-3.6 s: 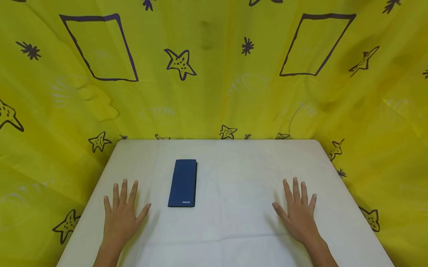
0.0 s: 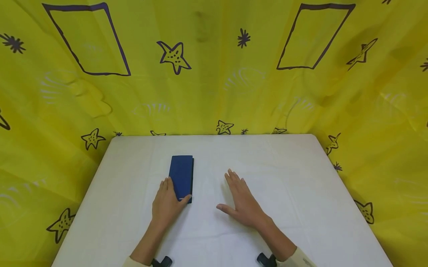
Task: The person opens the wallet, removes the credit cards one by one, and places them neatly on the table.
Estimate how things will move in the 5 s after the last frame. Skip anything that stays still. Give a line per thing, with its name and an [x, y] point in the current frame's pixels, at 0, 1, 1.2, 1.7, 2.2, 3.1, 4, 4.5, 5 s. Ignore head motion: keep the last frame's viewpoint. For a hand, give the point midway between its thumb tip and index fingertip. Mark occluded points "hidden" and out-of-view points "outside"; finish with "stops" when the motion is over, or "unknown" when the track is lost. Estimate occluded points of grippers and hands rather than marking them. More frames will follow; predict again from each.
left hand: [181, 187] [176, 186] [172, 185] [159, 189] [154, 191] [153, 187] [174, 187] [178, 187] [179, 188]
right hand: [225, 190] [209, 192] [209, 192] [210, 193] [210, 192] [209, 188] [199, 174] [197, 170] [196, 170]

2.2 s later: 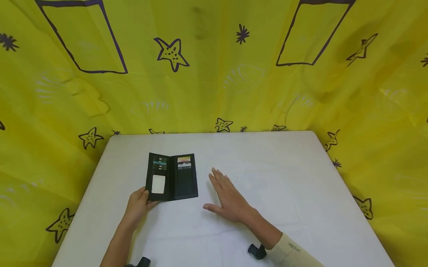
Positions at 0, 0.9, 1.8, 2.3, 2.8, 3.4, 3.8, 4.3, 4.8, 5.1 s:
left hand: [153, 190] [153, 186] [173, 186] [178, 186] stops
right hand: [209, 191] [209, 186] [198, 173] [196, 168] stops

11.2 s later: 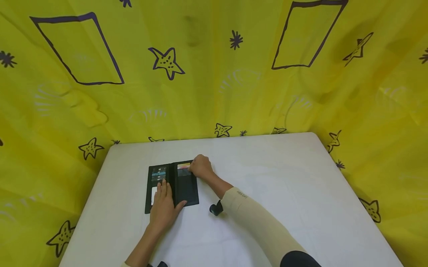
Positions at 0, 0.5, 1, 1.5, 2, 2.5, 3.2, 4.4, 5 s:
black VIP card: [185, 172] [184, 172] [185, 171] [185, 170] [185, 169] [187, 169] [187, 166] [206, 151] [213, 155]
right hand: [194, 170] [193, 172] [192, 170] [192, 167] [192, 165] [194, 166] [195, 159] [217, 150] [222, 155]

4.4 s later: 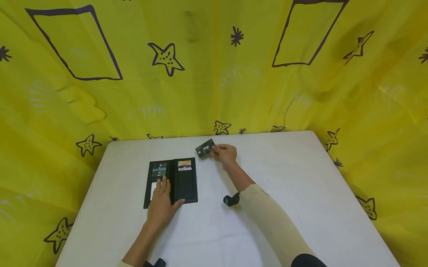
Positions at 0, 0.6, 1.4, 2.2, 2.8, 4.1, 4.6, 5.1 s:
black VIP card: [205, 148] [212, 153] [214, 155] stops
right hand: [216, 147] [222, 153] [225, 157] [226, 160] [225, 161] [203, 156] [194, 164] [193, 169]

